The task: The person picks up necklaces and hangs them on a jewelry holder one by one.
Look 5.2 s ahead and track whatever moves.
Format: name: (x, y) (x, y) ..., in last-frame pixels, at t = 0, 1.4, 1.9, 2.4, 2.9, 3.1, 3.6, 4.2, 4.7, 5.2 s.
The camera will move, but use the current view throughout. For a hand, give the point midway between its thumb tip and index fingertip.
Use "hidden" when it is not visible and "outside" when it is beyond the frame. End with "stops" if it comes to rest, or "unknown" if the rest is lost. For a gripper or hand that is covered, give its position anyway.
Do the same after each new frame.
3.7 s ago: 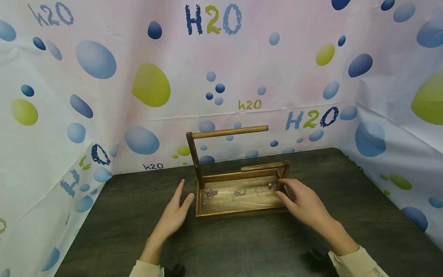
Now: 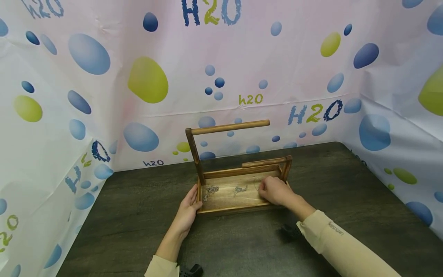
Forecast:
thin necklace with round pendant: hidden (272, 177) (271, 177) (261, 192) (259, 194) (257, 194) (251, 198) (251, 200) (249, 199) (245, 197)
right hand: (263, 193) (265, 192) (261, 193) (256, 194) (256, 195) (255, 189) (255, 191) (257, 203) (257, 196) (245, 190)

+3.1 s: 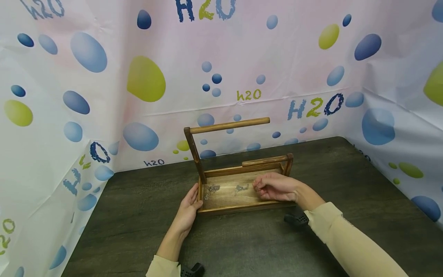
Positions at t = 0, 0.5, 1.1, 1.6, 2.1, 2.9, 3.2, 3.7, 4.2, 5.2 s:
thin necklace with round pendant: (258, 192) (252, 196) (252, 198) (249, 197) (245, 195) (238, 197) (228, 191) (217, 179) (216, 166) (244, 154)
right hand: (256, 187) (255, 189) (258, 200) (258, 193) (245, 188) (210, 176) (202, 162) (196, 145) (197, 133) (228, 121)

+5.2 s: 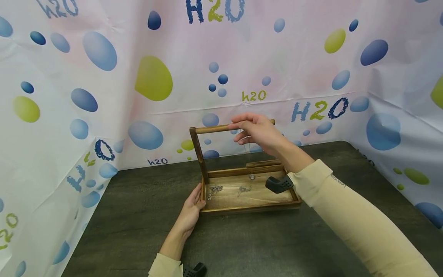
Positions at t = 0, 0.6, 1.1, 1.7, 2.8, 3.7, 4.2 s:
thin necklace with round pendant: (249, 155) (261, 151) (279, 146) (285, 143) (248, 146) (226, 153) (216, 154)
right hand: (234, 122) (252, 117) (271, 111) (276, 107) (237, 111) (212, 119) (203, 124)

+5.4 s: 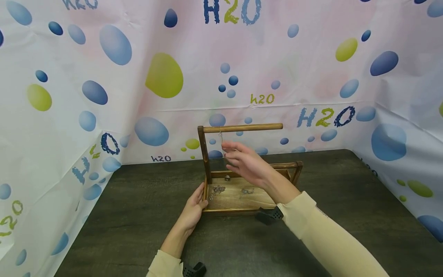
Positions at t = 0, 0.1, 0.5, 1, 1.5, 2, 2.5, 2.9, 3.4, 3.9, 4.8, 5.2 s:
fine silver chain necklace: (247, 191) (247, 191) (247, 191) (247, 191) (247, 191) (247, 191) (247, 191) (241, 194) (242, 194) (238, 195) (222, 186) (223, 189)
right hand: (224, 150) (225, 155) (230, 178) (257, 178) (258, 183) (249, 189) (242, 196) (242, 198) (245, 200) (236, 189) (216, 173) (221, 177)

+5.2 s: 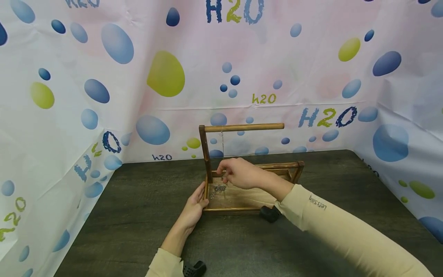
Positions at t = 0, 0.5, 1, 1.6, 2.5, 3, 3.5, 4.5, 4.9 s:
fine silver chain necklace: (224, 189) (247, 190) (261, 190) (239, 187) (235, 161) (240, 158) (252, 155) (295, 145) (274, 146)
right hand: (222, 176) (239, 178) (247, 180) (226, 177) (221, 138) (232, 129) (253, 123) (288, 114) (274, 114)

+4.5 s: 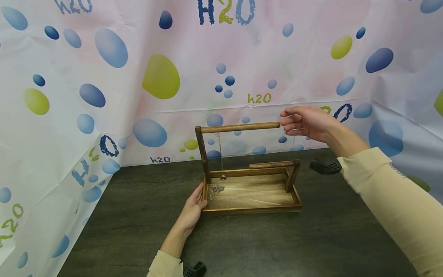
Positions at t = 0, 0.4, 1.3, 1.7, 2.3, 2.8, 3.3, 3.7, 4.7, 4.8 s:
fine silver chain necklace: (291, 143) (270, 145) (242, 153) stops
right hand: (283, 113) (269, 113) (237, 130) (234, 137) (238, 139) (248, 138) (248, 143) (235, 156) (220, 184) (220, 184)

